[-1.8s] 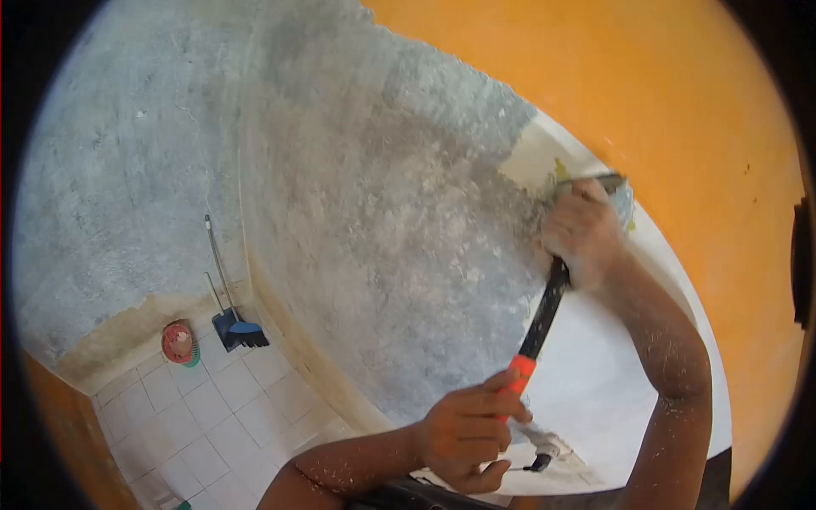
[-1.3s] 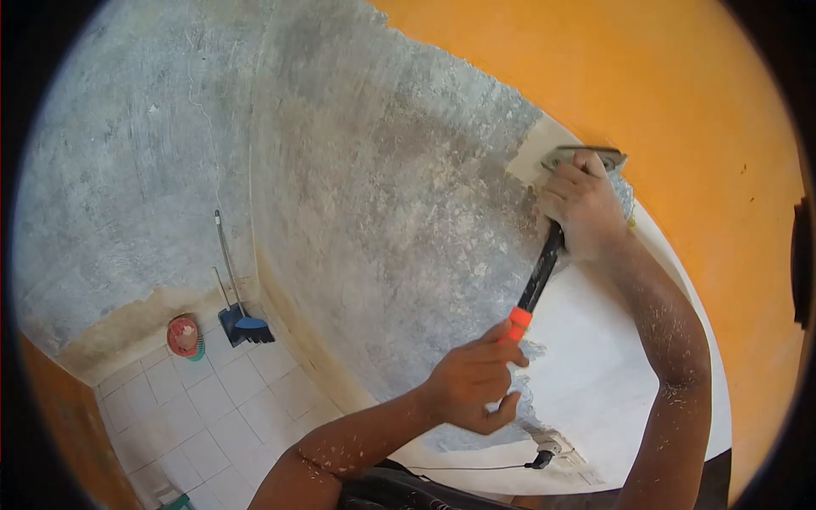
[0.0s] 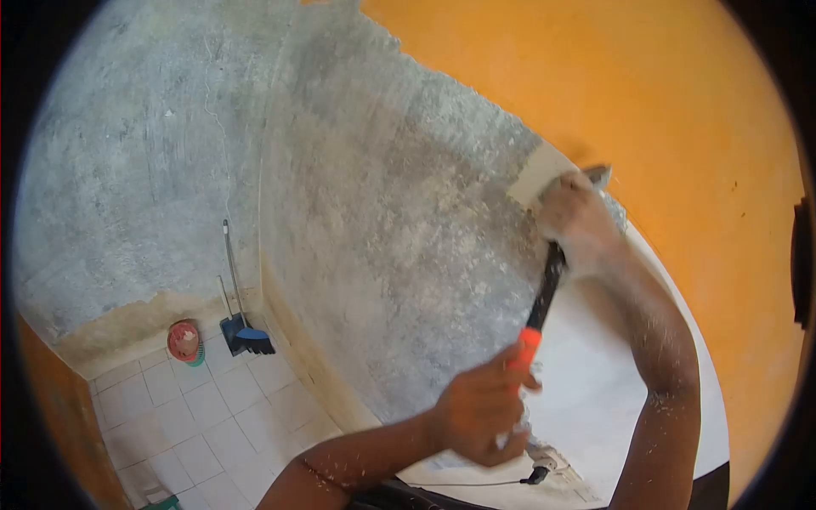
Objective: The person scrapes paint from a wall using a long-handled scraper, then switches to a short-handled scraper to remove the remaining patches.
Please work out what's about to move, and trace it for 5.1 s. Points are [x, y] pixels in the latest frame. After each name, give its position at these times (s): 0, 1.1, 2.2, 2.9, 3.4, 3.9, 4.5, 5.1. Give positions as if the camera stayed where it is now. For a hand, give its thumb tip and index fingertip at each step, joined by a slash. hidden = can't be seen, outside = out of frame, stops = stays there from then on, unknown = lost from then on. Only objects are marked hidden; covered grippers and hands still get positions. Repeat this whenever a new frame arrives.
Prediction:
paint scraper with black and orange handle: [551, 278] [547, 268] [532, 268] [516, 249] [522, 263] [521, 250] [515, 245] [508, 246]
left hand: [526, 423]/[504, 426] [531, 406]/[509, 413] [499, 403]/[463, 411] [483, 381]/[456, 389] [485, 382]/[458, 395] [486, 382]/[461, 389] [470, 365]/[443, 378] [461, 349]/[438, 359]
right hand: [551, 245]/[557, 236] [542, 236]/[553, 227] [534, 224]/[548, 222] [524, 217]/[534, 213] [525, 226]/[536, 216] [524, 220]/[534, 209] [522, 214]/[533, 209] [524, 209]/[535, 208]

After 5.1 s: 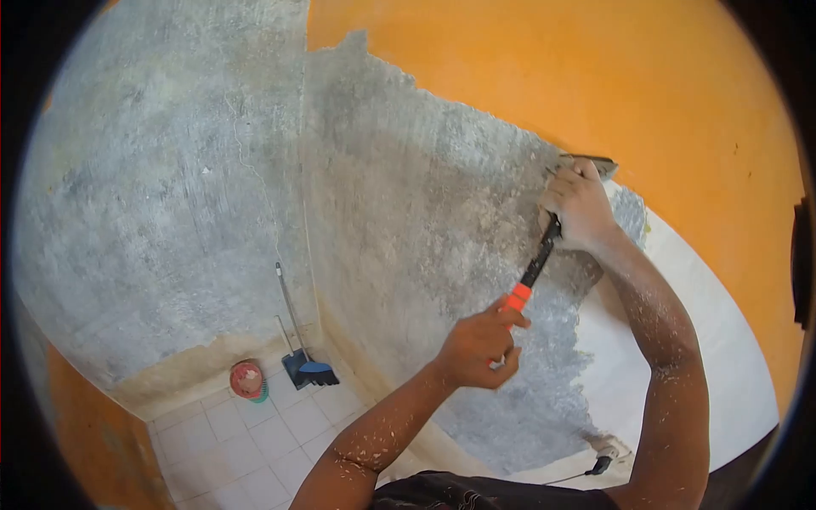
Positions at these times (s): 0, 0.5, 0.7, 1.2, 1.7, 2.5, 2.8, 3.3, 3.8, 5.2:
paint scraper with black and orange handle: [542, 252] [542, 333] [553, 316] [566, 328] [546, 306] [552, 291] [547, 298] [548, 291] [557, 296] [557, 291]
left hand: [514, 345]/[496, 356] [508, 410]/[512, 401] [529, 413]/[527, 411] [528, 418]/[525, 384] [504, 378]/[491, 351] [504, 373]/[496, 345] [502, 377]/[493, 350] [506, 368]/[494, 343] stops
right hand: [551, 217]/[560, 214] [553, 308]/[553, 306] [585, 329]/[610, 307] [599, 274]/[581, 263] [585, 245]/[573, 264] [587, 239]/[577, 259] [586, 247]/[577, 266] [583, 240]/[573, 257] [596, 242]/[587, 262] [594, 232]/[584, 252]

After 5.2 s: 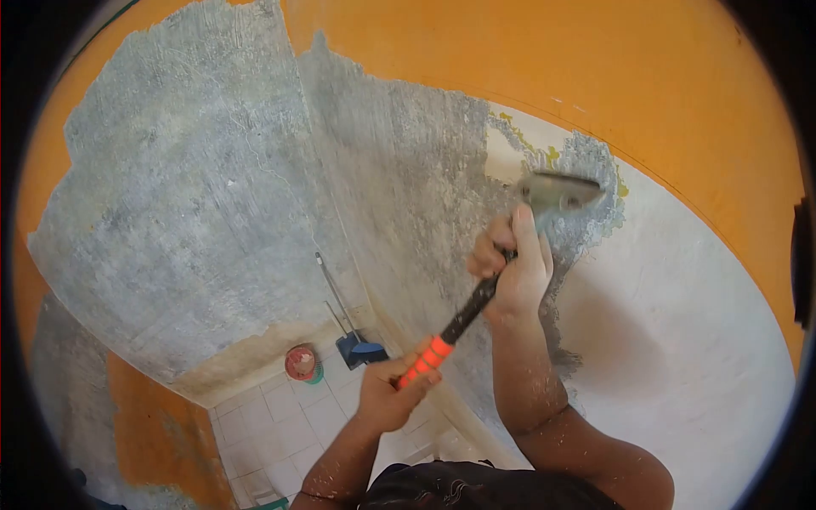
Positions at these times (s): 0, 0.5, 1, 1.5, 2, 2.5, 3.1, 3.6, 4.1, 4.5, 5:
paint scraper with black and orange handle: [488, 286] [484, 253] [486, 250] [483, 249] [464, 253] [466, 262] [469, 264] [462, 237] [469, 264] [471, 268] [469, 236]
left hand: [435, 376]/[432, 347] [439, 351]/[434, 314] [446, 354]/[438, 312] [450, 348]/[441, 307] [421, 349]/[418, 307] [425, 348]/[423, 309] [422, 356]/[419, 313] [422, 335]/[423, 297] [424, 354]/[420, 313] [426, 353]/[424, 310] [435, 341]/[438, 296]
right hand: [528, 205]/[516, 234] [516, 165]/[510, 192] [521, 154]/[514, 173] [508, 158]/[505, 183] [505, 159]/[497, 185] [503, 168]/[495, 193] [511, 173]/[503, 200] [497, 141]/[492, 167] [513, 170]/[507, 196] [511, 170]/[505, 192] [489, 137]/[490, 157]

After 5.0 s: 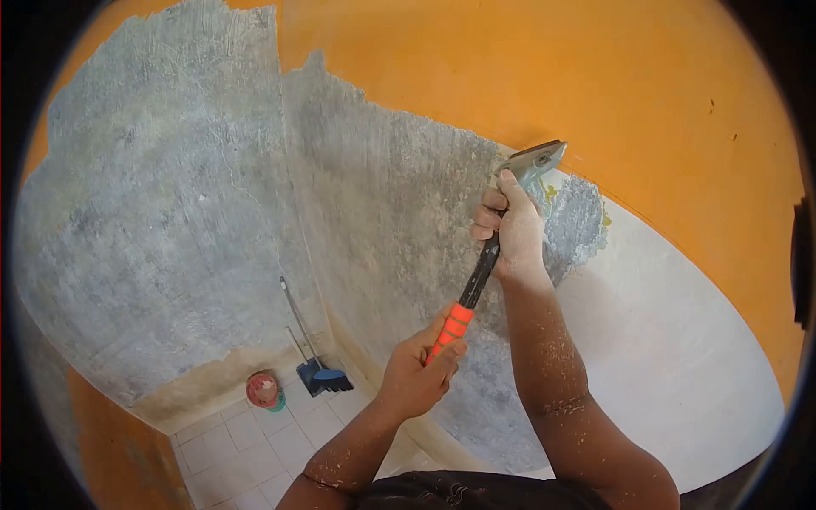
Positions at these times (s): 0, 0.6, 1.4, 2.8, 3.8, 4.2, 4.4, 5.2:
paint scraper with black and orange handle: [488, 258] [506, 268] [490, 273] [456, 254] [461, 257] [455, 243] [463, 259] [514, 330]
left hand: [462, 348]/[455, 311] [486, 367]/[475, 311] [455, 364]/[453, 308] [413, 335]/[415, 298] [425, 335]/[423, 296] [421, 321]/[418, 284] [422, 336]/[420, 298] [461, 415]/[461, 378]
right hand: [507, 176]/[505, 192] [518, 170]/[519, 187] [514, 179]/[510, 198] [493, 180]/[486, 197] [499, 176]/[492, 195] [491, 168]/[485, 188] [501, 184]/[491, 200] [531, 309]/[536, 300]

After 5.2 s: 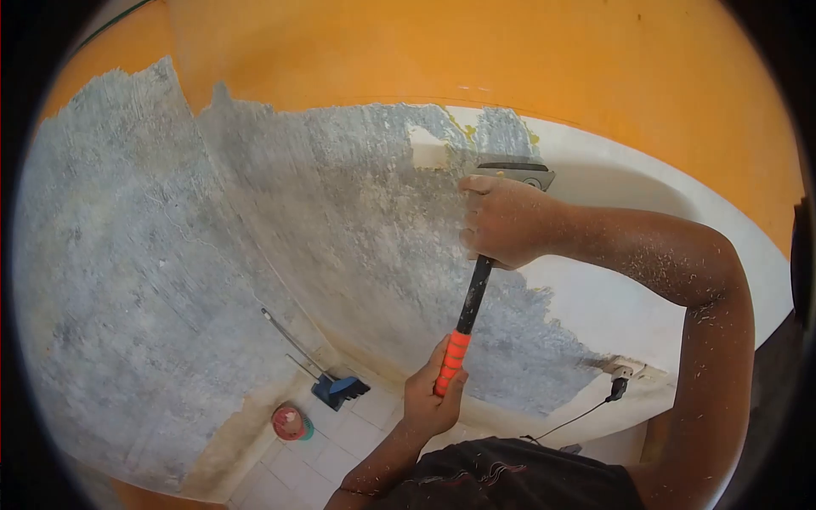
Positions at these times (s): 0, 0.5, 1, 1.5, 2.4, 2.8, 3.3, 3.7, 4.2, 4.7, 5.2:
paint scraper with black and orange handle: [481, 274] [468, 259] [459, 247] [460, 252] [457, 243] [459, 258] [453, 240] [459, 250] [448, 247] [439, 235] [436, 231]
left hand: [462, 374]/[448, 339] [449, 352]/[434, 321] [442, 340]/[428, 314] [434, 341]/[421, 312] [431, 334]/[418, 305] [427, 357]/[418, 323] [428, 335]/[419, 303] [436, 344]/[429, 310] [424, 336]/[417, 304] [418, 332]/[410, 299] [421, 328]/[409, 295]
right hand: [490, 248]/[492, 238] [485, 236]/[484, 226] [486, 228]/[483, 213] [486, 234]/[484, 218] [478, 224]/[478, 210] [482, 237]/[479, 221] [479, 222]/[474, 200] [486, 231]/[483, 212] [475, 229]/[472, 209] [464, 216]/[458, 198] [462, 213]/[457, 194]

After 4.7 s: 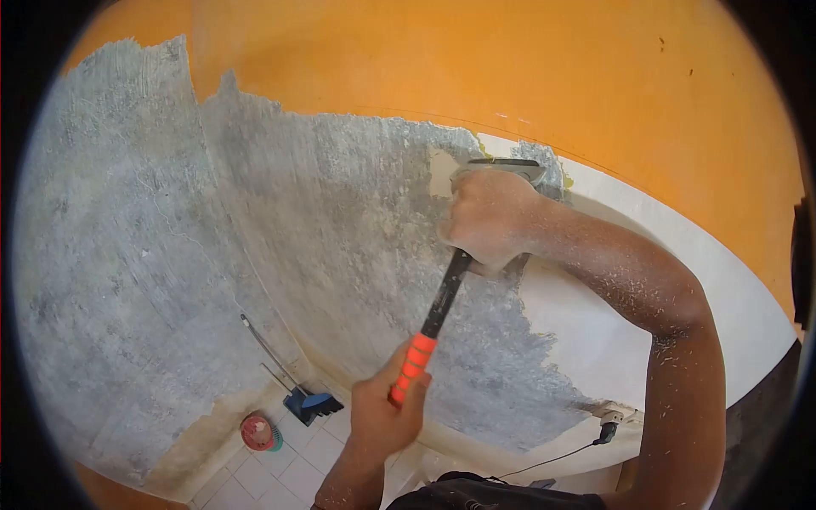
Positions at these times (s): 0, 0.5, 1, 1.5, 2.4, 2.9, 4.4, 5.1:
paint scraper with black and orange handle: [454, 275] [451, 271] [444, 270] [445, 287] [444, 276] [446, 291] [414, 276] [417, 262]
left hand: [422, 378]/[415, 341] [425, 374]/[414, 336] [421, 369]/[410, 333] [419, 389]/[409, 350] [414, 375]/[407, 340] [416, 380]/[407, 345] [392, 377]/[380, 345] [394, 360]/[378, 325]
right hand: [482, 256]/[478, 236] [480, 252]/[477, 232] [473, 250]/[471, 230] [478, 263]/[471, 245] [478, 247]/[465, 226] [475, 258]/[467, 234] [448, 252]/[435, 232] [437, 232]/[437, 217]

